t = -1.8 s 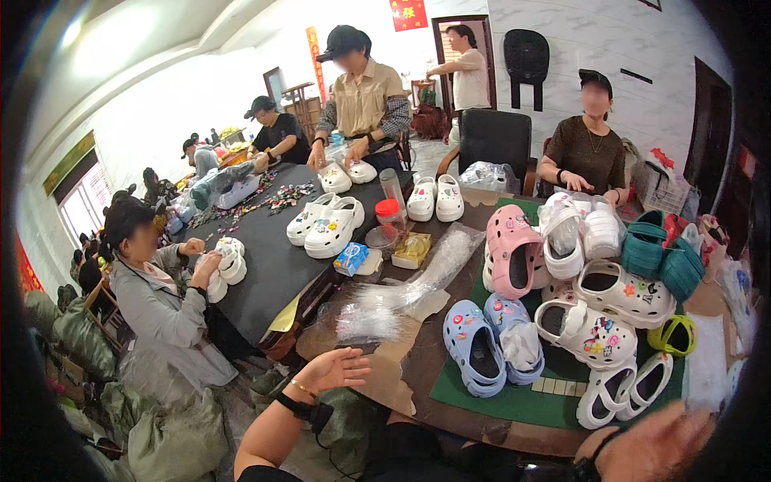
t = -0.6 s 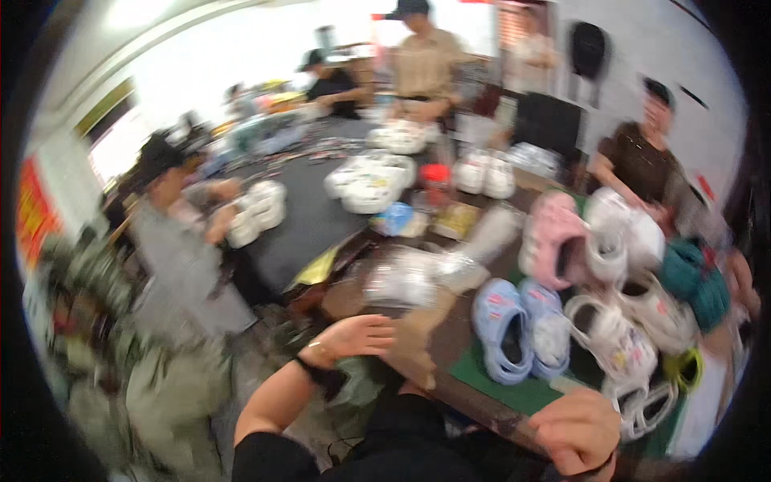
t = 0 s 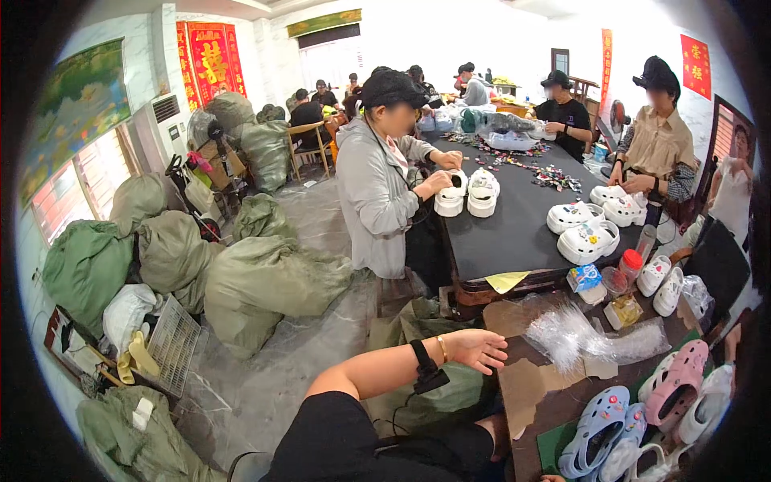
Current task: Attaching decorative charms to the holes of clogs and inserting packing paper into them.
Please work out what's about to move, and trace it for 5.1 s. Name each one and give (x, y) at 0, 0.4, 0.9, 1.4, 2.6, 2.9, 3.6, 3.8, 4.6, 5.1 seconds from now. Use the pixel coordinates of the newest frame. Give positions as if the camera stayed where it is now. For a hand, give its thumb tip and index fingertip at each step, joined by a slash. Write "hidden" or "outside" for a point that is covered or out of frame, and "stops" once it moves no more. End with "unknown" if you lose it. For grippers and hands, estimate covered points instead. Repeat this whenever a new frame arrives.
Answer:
pair of white clogs with smiley and flower charms: (583, 231) (583, 231) (583, 231) (583, 231) (583, 231) (583, 231) (578, 234) (578, 237) (607, 253) (547, 405)
left hand: (501, 339)/(506, 348) (503, 339)/(508, 348) (474, 261)/(476, 266) (471, 241)/(466, 241) (557, 355)/(558, 342) (579, 305)/(576, 294) (595, 221)/(586, 210) (587, 220)/(581, 213) (594, 234)/(601, 233) (540, 386)/(546, 387)
right hand: (546, 480)/(546, 476) (548, 479)/(548, 476) outside/(547, 478) outside/(546, 480) outside/(543, 481) outside outside outside outside (562, 474)/(582, 462)

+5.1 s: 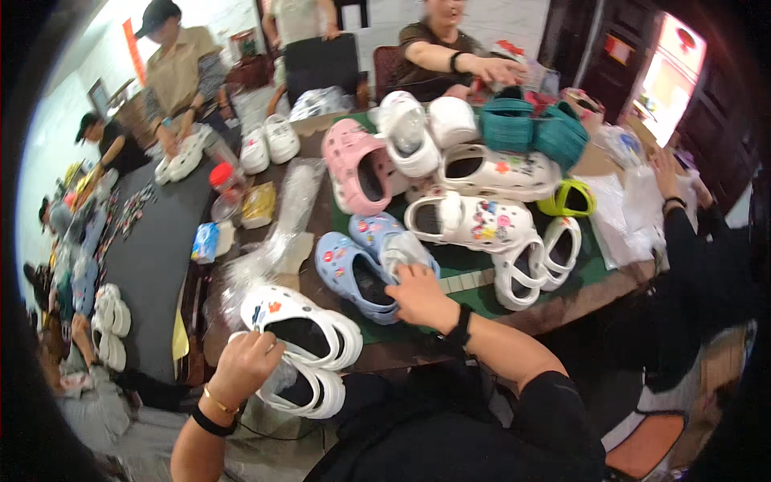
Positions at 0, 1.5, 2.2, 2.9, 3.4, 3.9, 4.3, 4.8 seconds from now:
pair of white clogs with smiley and flower charms: (298, 349) (371, 289) stops
pair of light blue clogs with charms: (376, 265) (595, 271) stops
thin clear plastic loop fastener: hidden hidden hidden hidden (297, 286) (258, 273) (251, 284) (377, 350)
left hand: (273, 356)/(275, 350) (362, 300)/(374, 290) (370, 325)/(367, 322) (301, 307)/(301, 307) (300, 296)/(298, 297) (265, 276)/(264, 271) (242, 287)/(246, 284) (364, 346)/(369, 342)
right hand: (401, 314)/(393, 293) (604, 291)/(610, 280) (431, 312)/(425, 295) (438, 290)/(436, 286) (442, 297)/(439, 297) (450, 287)/(445, 289) (444, 289)/(439, 290) (387, 356)/(382, 350)

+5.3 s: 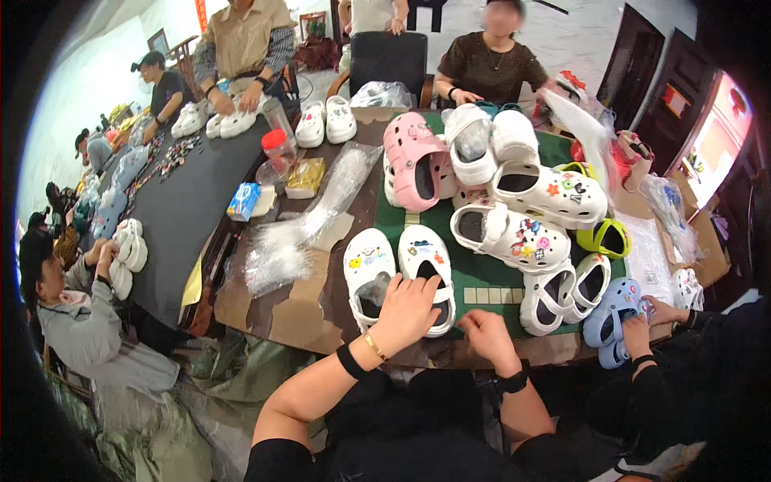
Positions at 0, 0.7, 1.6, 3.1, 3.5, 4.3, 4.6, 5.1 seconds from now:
thin clear plastic loop fastener: (448, 319) (437, 320) (459, 301) (454, 304) (452, 304) (451, 308) (452, 304) hidden
left hand: (437, 309)/(437, 283) (429, 305)/(415, 308) (448, 303)/(448, 298) (449, 309)/(448, 304) (449, 308)/(445, 305) (451, 309)/(446, 306) (446, 311)/(443, 307) (430, 306)/(430, 294)
right hand: (464, 320)/(464, 323) (440, 329)/(442, 331) (472, 306)/(469, 303) (459, 307)/(458, 302) (457, 308)/(456, 304) (462, 309)/(460, 307) (459, 308)/(457, 303) (463, 307)/(464, 295)

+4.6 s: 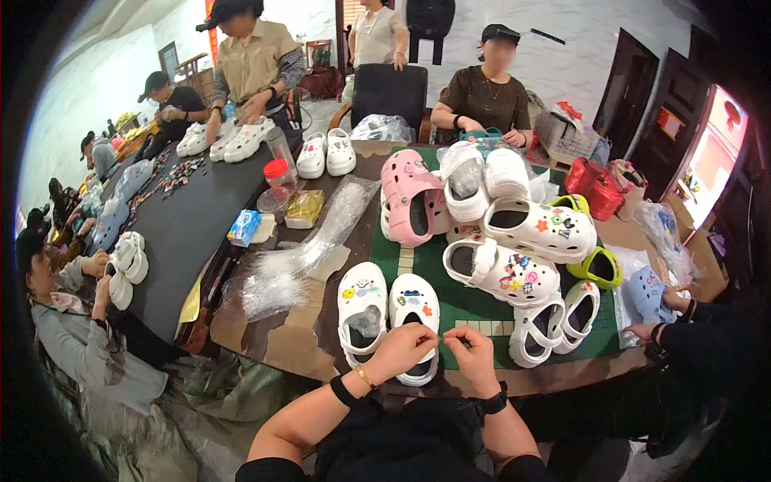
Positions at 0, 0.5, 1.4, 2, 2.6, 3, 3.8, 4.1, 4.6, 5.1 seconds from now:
pair of white clogs with smiley and flower charms: (388, 317) (386, 318) (387, 316) (390, 321) (383, 317) (373, 323) (369, 331) (391, 342) stops
pair of white clogs with many colorful charms: (127, 268) (127, 268) (127, 268) (127, 268) (127, 268) (127, 268) (127, 268) (127, 268) (270, 296) (275, 295)
left hand: (435, 344)/(432, 340) (420, 338)/(419, 327) (342, 354)/(342, 350) (338, 357)/(337, 353) (428, 468)/(467, 451) outside/(501, 456) (473, 473)/(521, 427) (311, 332)/(306, 307) (225, 301)/(225, 290) (246, 303)/(239, 285)
right hand: (447, 341)/(446, 337) (452, 340)/(453, 328) (397, 375)/(397, 358) (382, 369)/(385, 362) (381, 369)/(383, 357) (391, 364)/(391, 348) (410, 357)/(409, 344) (454, 361)/(450, 356) (454, 370)/(448, 367) (453, 372)/(447, 369)

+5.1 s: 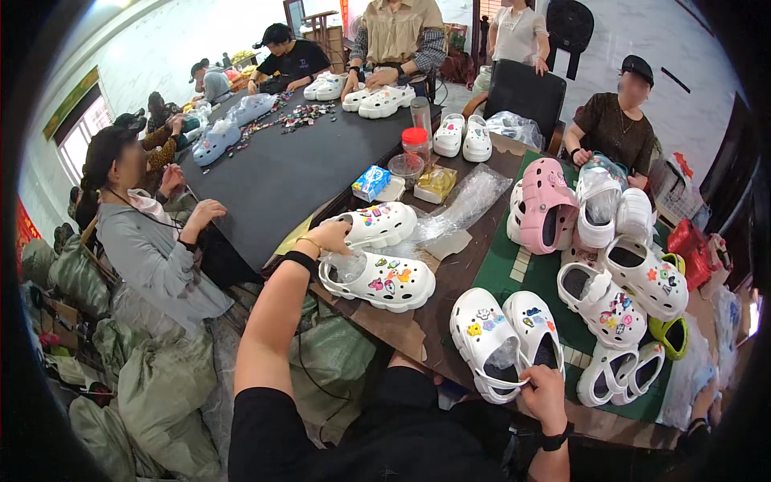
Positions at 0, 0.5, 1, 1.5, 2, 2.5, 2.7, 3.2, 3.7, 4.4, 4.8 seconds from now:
pair of white clogs with smiley and flower charms: (507, 341) (501, 341) (524, 340) (658, 368) (705, 327) (684, 347) (670, 376) stops
pair of white clogs with many colorful charms: (376, 255) (373, 254) (355, 243) (414, 268) (489, 322) (489, 330) (490, 333) (487, 329) (480, 321) (481, 319) (473, 324)
left hand: (350, 254)/(348, 235) (355, 250)/(345, 244) (338, 248)/(333, 244) (379, 274)/(385, 263) (488, 328)/(472, 326) (476, 350)/(470, 333) (445, 357)/(452, 336) (441, 356)/(444, 347) (449, 362)/(454, 347) (462, 358)/(462, 342) (404, 295)/(403, 288)
right hand: (527, 385)/(524, 379) (523, 382)/(522, 377) (516, 381)/(512, 372) (631, 420)/(638, 415) (698, 355)/(706, 347) (669, 329)/(677, 322) (661, 355)/(670, 348) (501, 386)/(533, 351) (501, 374)/(517, 353) (498, 373)/(515, 359) (495, 369)/(517, 355)

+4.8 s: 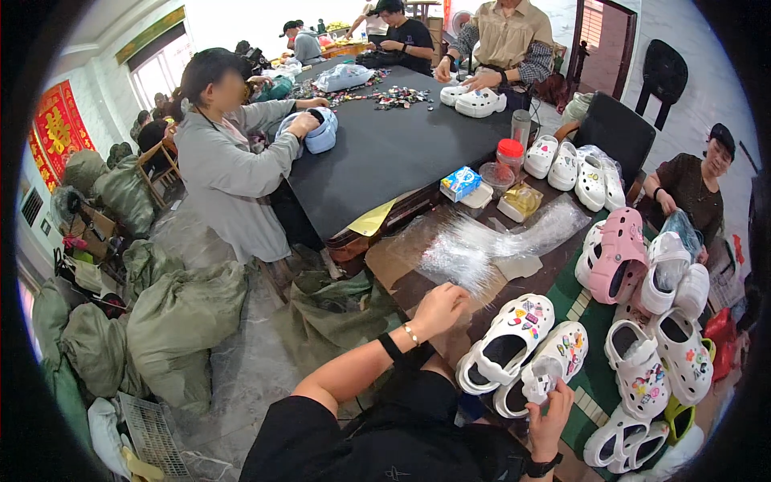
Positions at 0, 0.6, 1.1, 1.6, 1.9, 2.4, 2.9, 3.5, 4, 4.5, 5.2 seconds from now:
thin clear plastic loop fastener: hidden hidden hidden hidden hidden hidden (492, 284) (495, 276) (506, 258) (539, 314) (547, 368)
left hand: (465, 305)/(466, 299) (474, 305)/(475, 303) (478, 306)/(478, 305) (481, 307)/(481, 306) (483, 308)/(481, 307) (481, 308)/(481, 306) (484, 298)/(482, 292) (494, 295)/(494, 292) (504, 267)/(503, 266) (532, 324)/(532, 320) (540, 373)/(551, 363)
right hand: (526, 403)/(549, 396) (528, 404)/(546, 396) (526, 403)/(546, 397) (526, 403)/(545, 396) (526, 403)/(545, 397) (525, 403)/(544, 396) (524, 406)/(543, 397) (523, 403)/(543, 395) (522, 405)/(543, 396) (556, 401)/(567, 388) (564, 406)/(559, 403)

